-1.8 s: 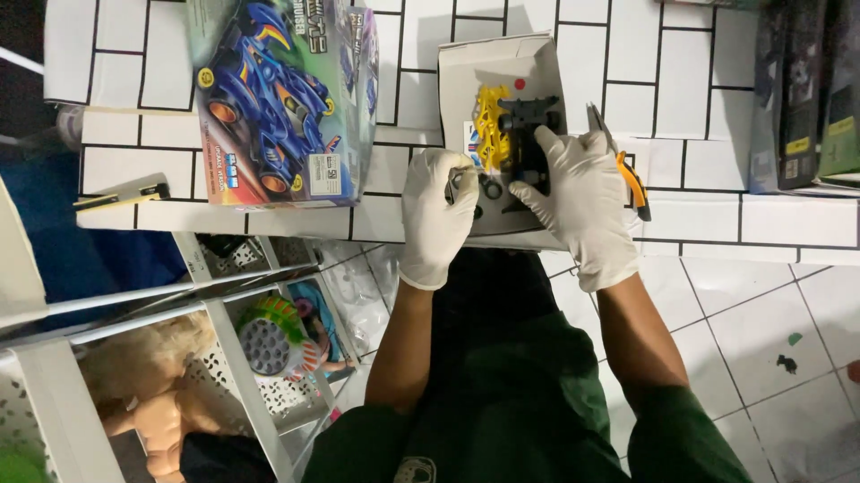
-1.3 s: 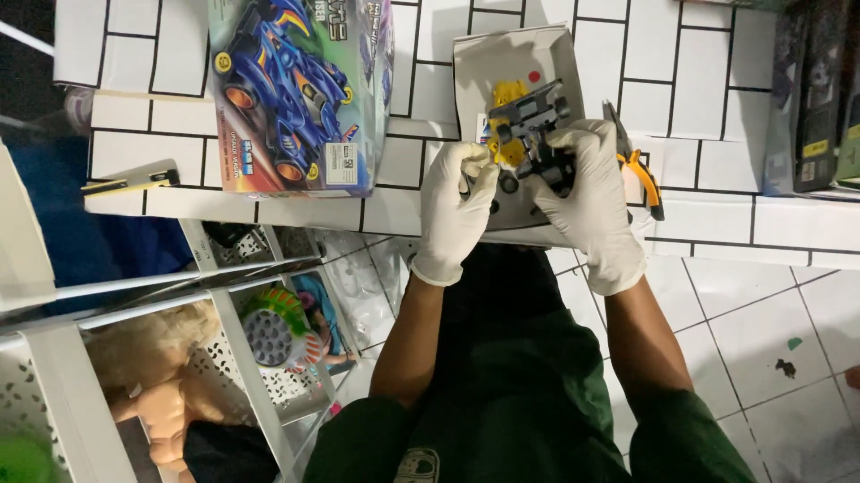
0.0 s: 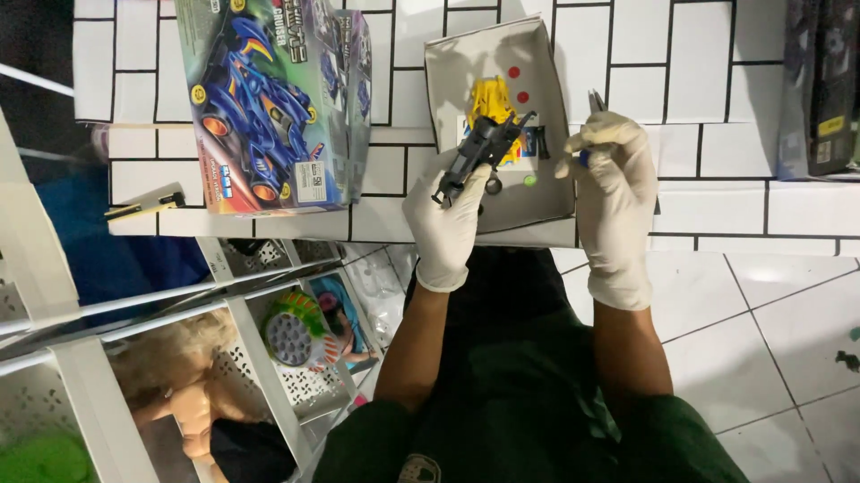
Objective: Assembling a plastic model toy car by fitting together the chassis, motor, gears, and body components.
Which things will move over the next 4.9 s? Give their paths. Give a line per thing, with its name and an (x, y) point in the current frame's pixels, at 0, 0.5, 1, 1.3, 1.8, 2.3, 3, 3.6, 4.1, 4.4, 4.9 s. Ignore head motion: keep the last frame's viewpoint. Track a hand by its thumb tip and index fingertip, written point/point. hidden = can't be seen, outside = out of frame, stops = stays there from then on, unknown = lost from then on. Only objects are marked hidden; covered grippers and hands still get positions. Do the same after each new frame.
black toy car chassis: (477, 157) (499, 175) (501, 167) (496, 159) (484, 161) (500, 168) (499, 166) (499, 160) (487, 145) (491, 148) (482, 125)
small silver motor: (583, 158) hidden hidden hidden hidden hidden hidden hidden (580, 149) (575, 147) (518, 172)
left hand: (490, 166)/(468, 152) (509, 173)/(491, 158) (497, 169)/(489, 155) (491, 163)/(481, 147) (495, 164)/(470, 146) (509, 173)/(488, 155) (502, 168)/(482, 153) (496, 162)/(489, 147) (490, 166)/(475, 179) (501, 150)/(474, 146) (525, 176)/(524, 164)
right hand: (593, 142)/(590, 138) (506, 150)/(538, 139) (518, 135)/(545, 126) (517, 134)/(547, 125) (497, 156)/(524, 146) (504, 140)/(538, 146) (502, 137)/(534, 145) (501, 142)/(530, 146) (570, 167)/(570, 135) (566, 149)/(590, 103) (515, 185)/(542, 116)

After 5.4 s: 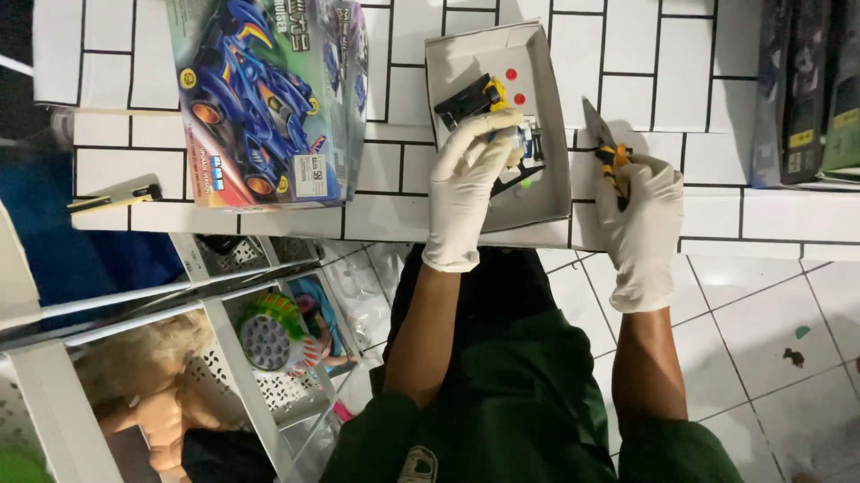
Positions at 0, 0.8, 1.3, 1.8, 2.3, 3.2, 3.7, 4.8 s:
black toy car chassis: (481, 118) (481, 118) (481, 118) (481, 118) (481, 118) (467, 154) (497, 175) (468, 142)
orange-handled pliers: (611, 154) (540, 187) (548, 205) (611, 212) (633, 145) (609, 155) stops
small silver motor: (521, 125) (494, 142) hidden hidden hidden hidden hidden (514, 212)
left hand: (518, 135)/(516, 118) (490, 145)/(482, 131) (507, 157)/(514, 166) (542, 164)/(548, 156) (522, 177)/(513, 161) (450, 152)/(430, 133) (488, 157)/(474, 134) (453, 154)/(456, 152)
right hand: (604, 180)/(620, 180) (534, 208)/(553, 216) (541, 222)/(558, 230) (589, 229)/(605, 236) (595, 190)/(621, 176) (517, 206)/(531, 194) (504, 143)/(518, 139) (533, 100)/(523, 72)

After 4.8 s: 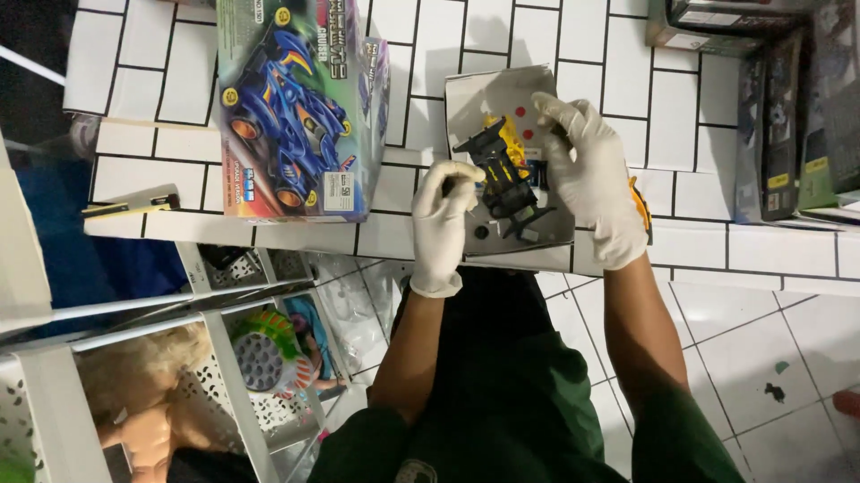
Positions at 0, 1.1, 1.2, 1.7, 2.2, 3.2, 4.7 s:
thin metal axle: hidden (533, 193) (534, 195) (518, 209) (525, 226) (525, 193) hidden
small black wheel: hidden (531, 188) (534, 190) (536, 126) (533, 115) stops
left hand: (474, 180)/(478, 178) (529, 196)/(521, 189) (537, 198)/(528, 191) (483, 179)/(498, 176) (426, 169)/(447, 169) (516, 194)/(516, 188) (463, 171)/(460, 169)
right hand: (546, 135)/(539, 110) (537, 194)/(542, 192) (541, 193)/(545, 193) (551, 142)/(550, 120) (526, 239)/(530, 254) (522, 196)/(532, 192) (508, 178)/(511, 148)

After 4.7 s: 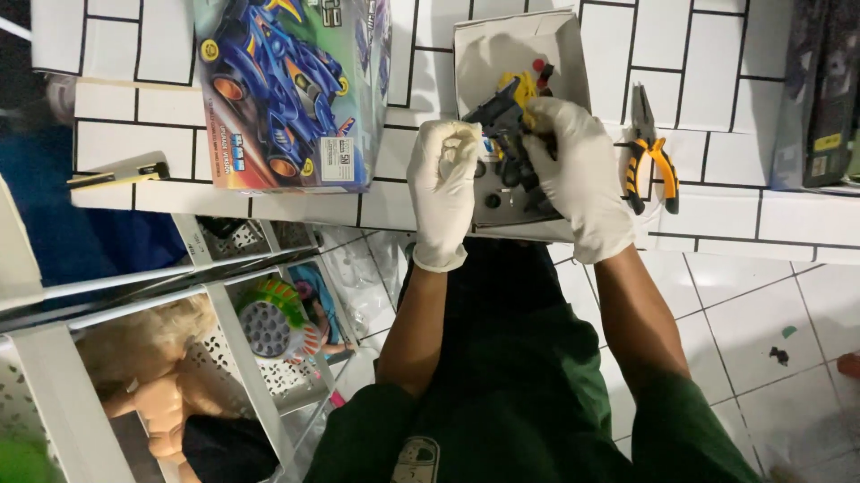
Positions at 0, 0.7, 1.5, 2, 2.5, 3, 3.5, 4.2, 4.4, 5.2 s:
black toy car chassis: (516, 145) (531, 175) (518, 173) (527, 167) (536, 171) (522, 159) (526, 159) (539, 152) (540, 152) (522, 142)
left hand: (474, 136)/(471, 134) (532, 154)/(530, 111) (531, 155)/(519, 107) (538, 154)/(520, 103) (540, 154)/(528, 111) (509, 144)/(511, 108) (536, 152)/(533, 107) (511, 158)/(502, 120) (518, 157)/(507, 114) (471, 134)/(458, 94)
right hand: (522, 143)/(526, 108) (528, 156)/(538, 119) (516, 159)/(513, 127) (516, 159)/(514, 121) (530, 149)/(525, 128) (577, 125)/(561, 101) (537, 136)/(543, 134) (573, 146)/(574, 118) (542, 158)/(562, 115) (544, 35)/(544, 16)

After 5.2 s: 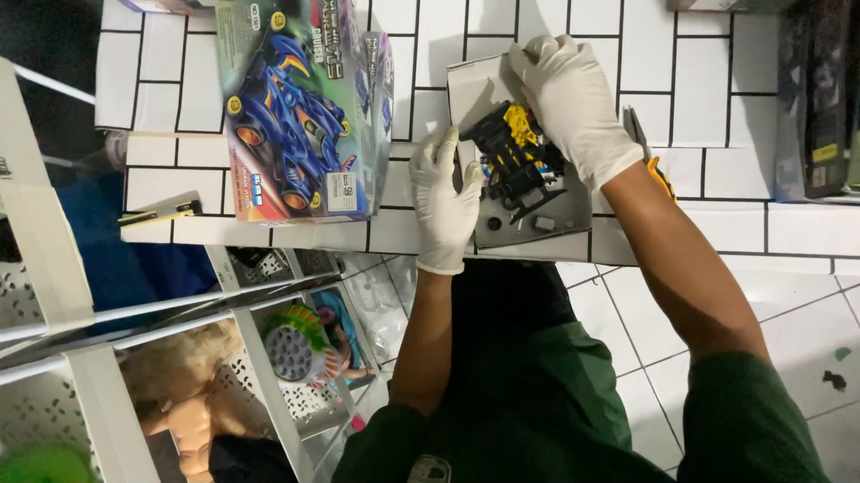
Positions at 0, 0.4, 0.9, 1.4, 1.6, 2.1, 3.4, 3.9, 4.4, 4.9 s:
grey cardboard box tray: (519, 152) (516, 160) (523, 141) (526, 132) (496, 226) (501, 224) hidden hidden hidden hidden
box lid with white race car picture: hidden hidden (461, 109) (495, 97) (513, 91) (556, 45) (524, 109) stops
left hand: (469, 162)/(455, 127) (448, 163)/(455, 128) (472, 164)/(454, 125) (465, 194)/(448, 137) (434, 260)/(438, 214) (439, 254)/(436, 217) (463, 189)/(457, 139) (483, 210)/(463, 149) (532, 197)/(566, 151) (540, 211)/(544, 154)
right hand: (534, 69)/(532, 52) (514, 76)/(550, 63) (547, 33)/(548, 22) outside/(568, 10) (538, 64)/(538, 50) outside (542, 205)/(540, 176) (555, 214)/(586, 145) (564, 204)/(584, 152) (577, 185)/(585, 145)

